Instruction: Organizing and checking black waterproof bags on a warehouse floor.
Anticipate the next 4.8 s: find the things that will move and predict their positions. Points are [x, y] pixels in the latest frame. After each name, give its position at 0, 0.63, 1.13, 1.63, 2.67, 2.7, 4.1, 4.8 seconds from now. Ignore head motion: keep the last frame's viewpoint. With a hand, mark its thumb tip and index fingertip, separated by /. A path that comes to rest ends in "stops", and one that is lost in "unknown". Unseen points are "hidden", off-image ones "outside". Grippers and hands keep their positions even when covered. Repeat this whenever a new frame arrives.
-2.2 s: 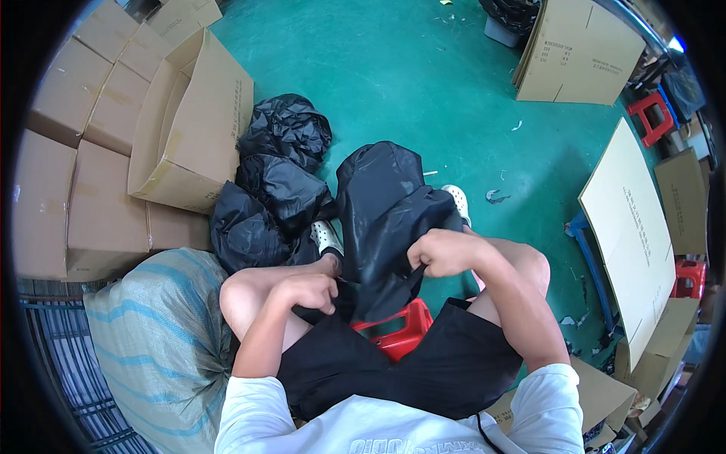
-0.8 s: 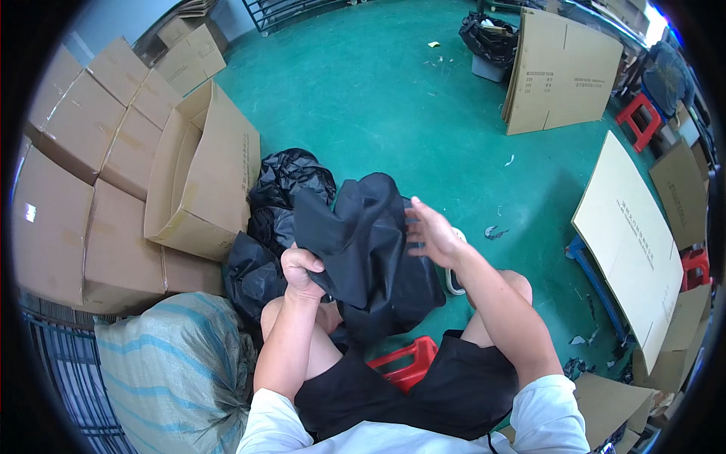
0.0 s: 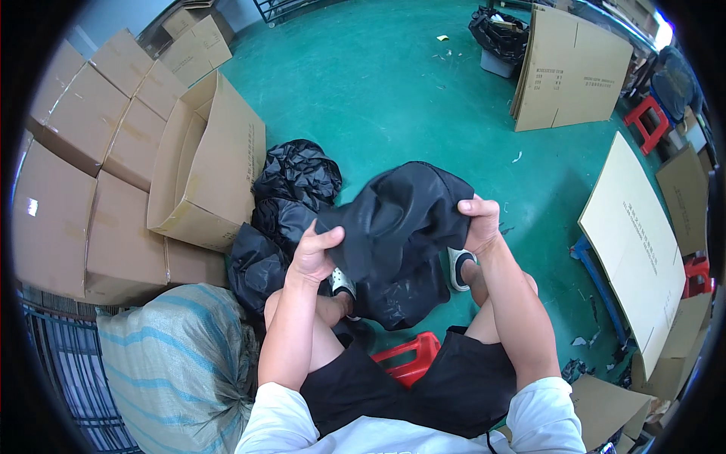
black waterproof bag cover: [394, 225] [373, 233] [376, 236] [398, 260] [389, 223] [391, 223] [390, 250] [396, 252]
left hand: [334, 226]/[353, 213] [290, 224]/[318, 208] [312, 202]/[342, 200] [369, 258]/[382, 254] [362, 235]/[361, 240] [370, 236]/[367, 242] [380, 306]/[385, 293] [368, 316]/[373, 317]
right hand: [461, 211]/[429, 183] [437, 208]/[440, 186] [429, 206]/[416, 200] [427, 244]/[422, 233] [420, 240]/[438, 228] [425, 239]/[439, 232] [442, 271]/[444, 270] [450, 280]/[451, 283]

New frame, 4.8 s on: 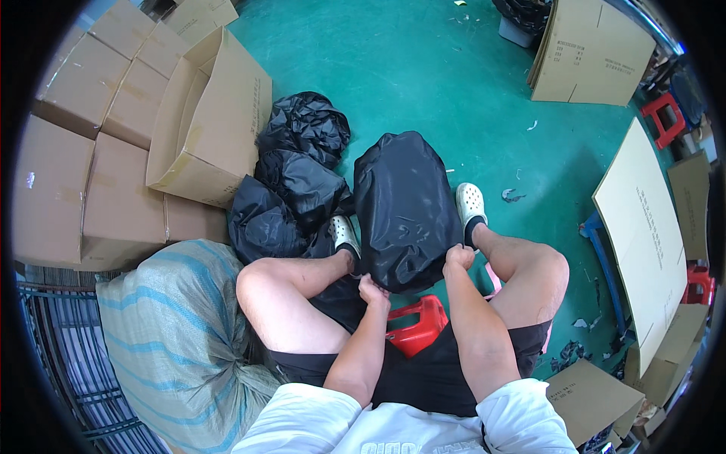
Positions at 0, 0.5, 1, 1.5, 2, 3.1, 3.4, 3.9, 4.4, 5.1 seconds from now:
black waterproof bag cover: [404, 210] [396, 202] [403, 201] [392, 195] [400, 200] [404, 213] [400, 212] [405, 219] [410, 223] [399, 215]
left hand: [372, 275]/[377, 276] [344, 252]/[356, 260] [351, 235]/[353, 234] [339, 217]/[342, 215] [343, 196]/[347, 208] [355, 242]/[358, 248] [367, 267]/[373, 266] [373, 280]/[382, 273] [354, 264]/[367, 257] [353, 171]/[356, 179]
right hand: [459, 243]/[459, 246] [452, 223]/[452, 229] [453, 224]/[455, 228] [442, 207]/[445, 209] [443, 216]/[448, 215] [453, 241]/[458, 243] [450, 243]/[451, 249] [460, 254]/[455, 264] [467, 260]/[462, 268] [414, 177]/[416, 156]

